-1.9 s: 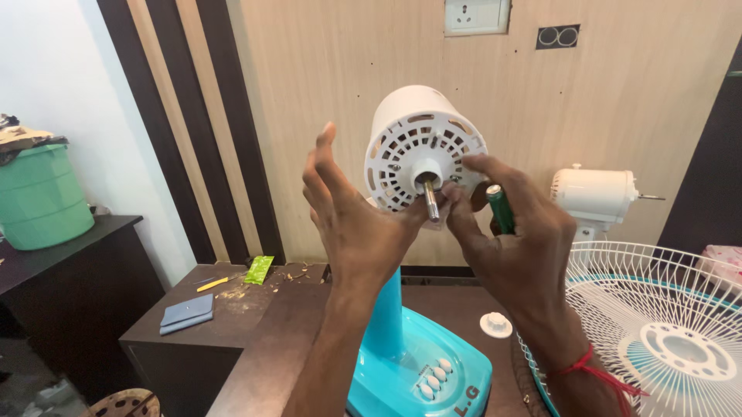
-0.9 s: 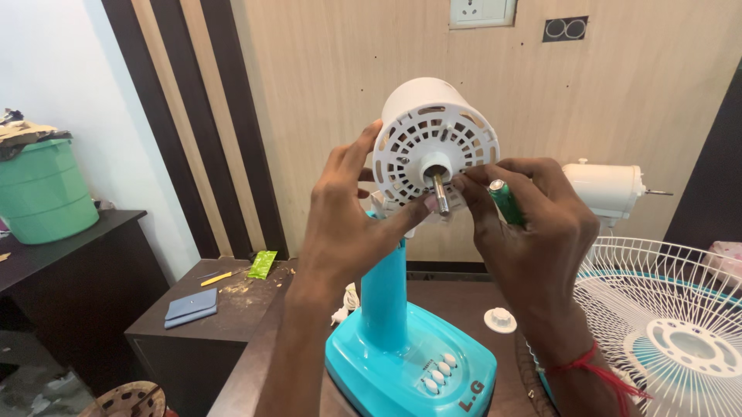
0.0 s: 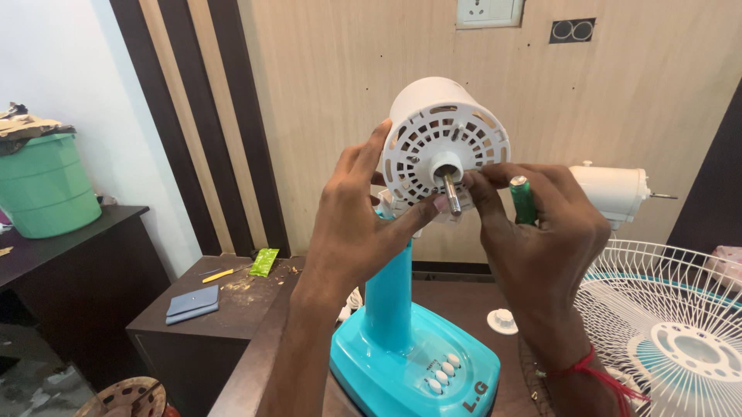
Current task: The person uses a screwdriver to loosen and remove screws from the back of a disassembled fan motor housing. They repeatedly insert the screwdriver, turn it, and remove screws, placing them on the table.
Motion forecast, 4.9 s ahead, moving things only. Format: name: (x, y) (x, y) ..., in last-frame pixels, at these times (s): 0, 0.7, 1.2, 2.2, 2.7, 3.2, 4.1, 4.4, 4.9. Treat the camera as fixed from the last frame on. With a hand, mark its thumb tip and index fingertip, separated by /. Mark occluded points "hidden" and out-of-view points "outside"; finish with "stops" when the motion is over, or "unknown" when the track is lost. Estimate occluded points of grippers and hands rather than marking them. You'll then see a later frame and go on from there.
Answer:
green-handled screwdriver: (523, 203) (522, 203) (516, 203) (509, 204) (504, 203) (587, 183) (512, 318) (501, 364) (500, 368)
right hand: (472, 178)/(491, 170) (469, 178)/(491, 174) (466, 176)/(485, 166) (467, 181)/(488, 174) (465, 180)/(487, 175) (518, 183)/(518, 171) (512, 336)/(525, 333) (519, 371)/(522, 370) (516, 362)/(520, 360)

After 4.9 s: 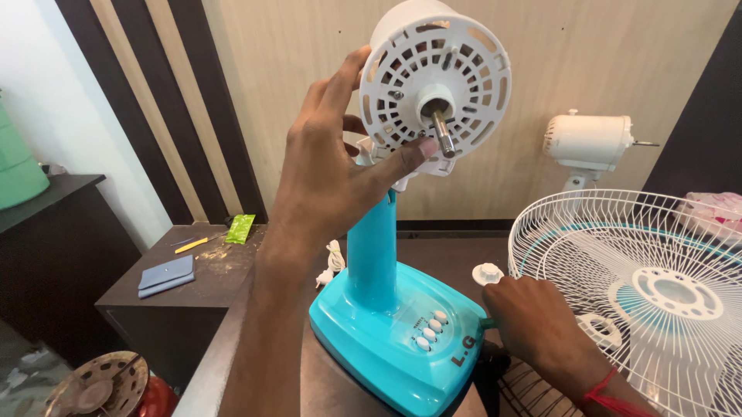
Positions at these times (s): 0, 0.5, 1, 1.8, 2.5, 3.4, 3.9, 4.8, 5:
green-handled screwdriver: (488, 324) (488, 320) (512, 290) (623, 194) (487, 242) (484, 198) (472, 198) stops
left hand: (436, 158)/(362, 50) (437, 155)/(364, 46) (438, 155)/(366, 46) (434, 178)/(365, 55) (441, 182)/(396, 32) (475, 149)/(403, 37) stops
right hand: (504, 317)/(508, 315) (504, 314)/(509, 313) (494, 302)/(487, 274) (570, 182)/(610, 173) (455, 218)/(486, 221) (462, 187)/(484, 191) (447, 195)/(471, 192) (450, 178)/(488, 173) (467, 179)/(479, 184)

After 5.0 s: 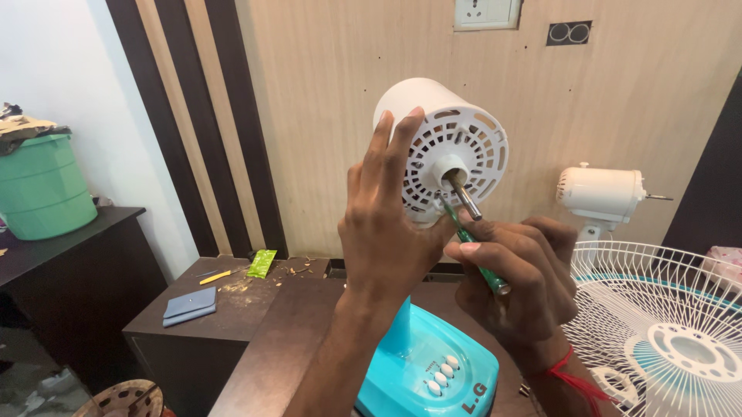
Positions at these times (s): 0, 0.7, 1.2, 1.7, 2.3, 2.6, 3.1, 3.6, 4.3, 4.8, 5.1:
green-handled screwdriver: (475, 251) (469, 249) (462, 248) (465, 246) (461, 245) (467, 243) (470, 243) stops
left hand: (474, 207)/(412, 115) (427, 217)/(402, 112) (431, 196)/(389, 115) (430, 200)/(391, 116) stops
right hand: (467, 234)/(476, 242) (445, 251)/(500, 251) (455, 257)/(476, 259) (444, 259)/(489, 267) (428, 273)/(481, 277) (447, 260)/(497, 276) (449, 258)/(498, 266) (467, 248)/(503, 265) (474, 250)/(491, 256) (459, 255)/(490, 259) (479, 250)/(501, 259)

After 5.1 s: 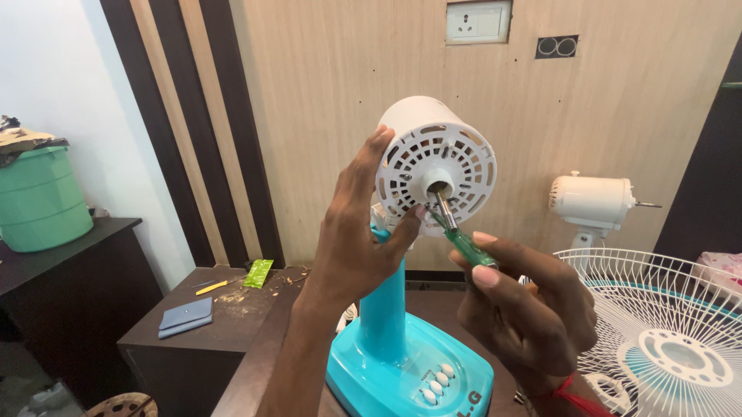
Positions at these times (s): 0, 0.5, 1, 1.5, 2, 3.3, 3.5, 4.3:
right hand: (470, 254)/(489, 262) (433, 266)/(464, 262) (458, 253)/(490, 266) (439, 265)/(471, 267) (440, 272)/(467, 265) (469, 258)/(472, 268) (432, 270)/(456, 276) (442, 275)/(456, 266)

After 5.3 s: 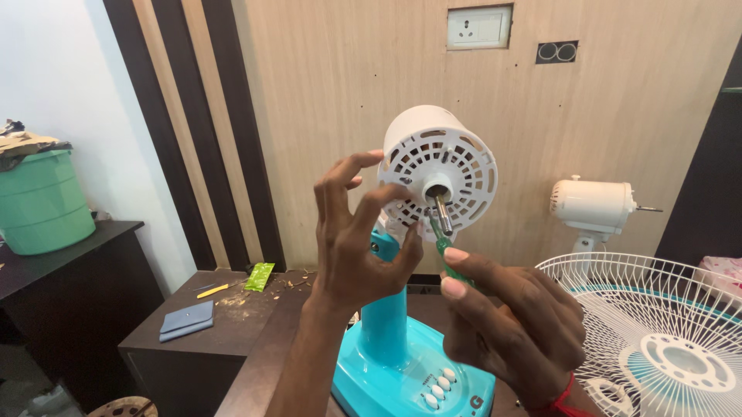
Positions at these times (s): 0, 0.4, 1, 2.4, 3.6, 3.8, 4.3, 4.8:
green-handled screwdriver: (445, 248) (441, 255) (447, 256) (453, 256) (453, 247) (447, 255) (438, 262) (435, 260)
left hand: (419, 225)/(407, 192) (431, 236)/(416, 205) (437, 230)/(420, 208) (434, 224)/(426, 208) (430, 228)/(423, 211) (427, 226)/(418, 207) (423, 229)/(416, 208) (430, 228)/(417, 205)
right hand: (463, 276)/(455, 278) (448, 284)/(438, 285) (435, 273)/(454, 285) (433, 280)/(455, 283) (463, 283)/(461, 270) (439, 280)/(443, 276) (431, 282)/(438, 275) (442, 294)/(438, 290)

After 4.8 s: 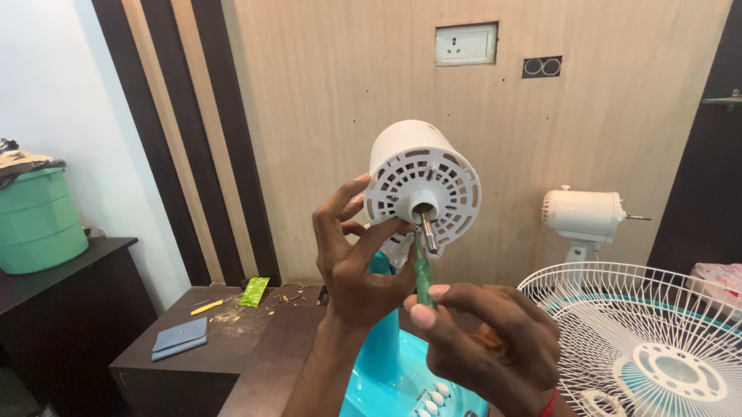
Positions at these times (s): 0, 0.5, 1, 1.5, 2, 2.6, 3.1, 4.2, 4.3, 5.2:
green-handled screwdriver: (422, 276) (434, 271) (443, 274) (443, 271) (437, 274) (446, 286) (476, 300) (457, 291) (453, 288) (443, 268)
right hand: (430, 309)/(424, 307) (435, 290)/(434, 293) (452, 298)/(445, 291) (461, 299)/(442, 289) (437, 291)/(425, 289) (448, 287)/(421, 285) (461, 297)/(471, 300) (448, 289)/(482, 292) (445, 294)/(484, 298) (443, 278)/(451, 279)

